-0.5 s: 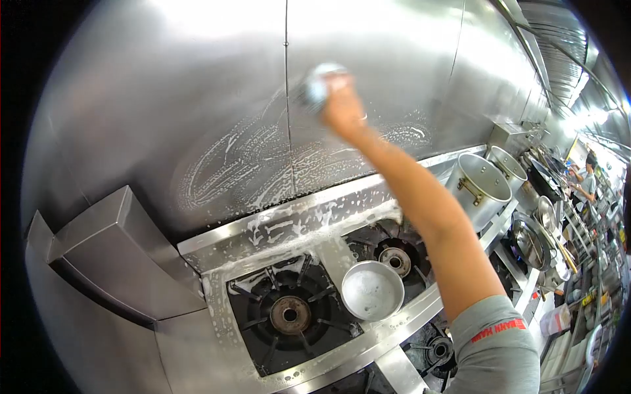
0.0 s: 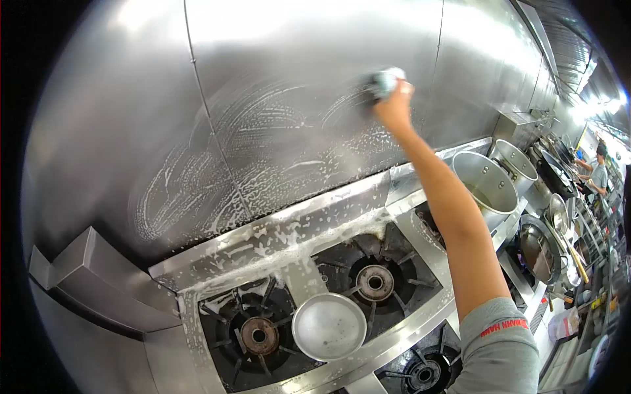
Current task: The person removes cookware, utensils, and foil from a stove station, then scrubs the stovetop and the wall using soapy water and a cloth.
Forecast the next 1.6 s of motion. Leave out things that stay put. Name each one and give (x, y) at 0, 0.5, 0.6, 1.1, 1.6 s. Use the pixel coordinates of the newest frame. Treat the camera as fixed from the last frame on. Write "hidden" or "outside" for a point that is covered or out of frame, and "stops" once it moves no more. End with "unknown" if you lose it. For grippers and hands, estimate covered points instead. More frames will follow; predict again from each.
light blue soapy cloth: hidden hidden (416, 115) (321, 343) (321, 340)

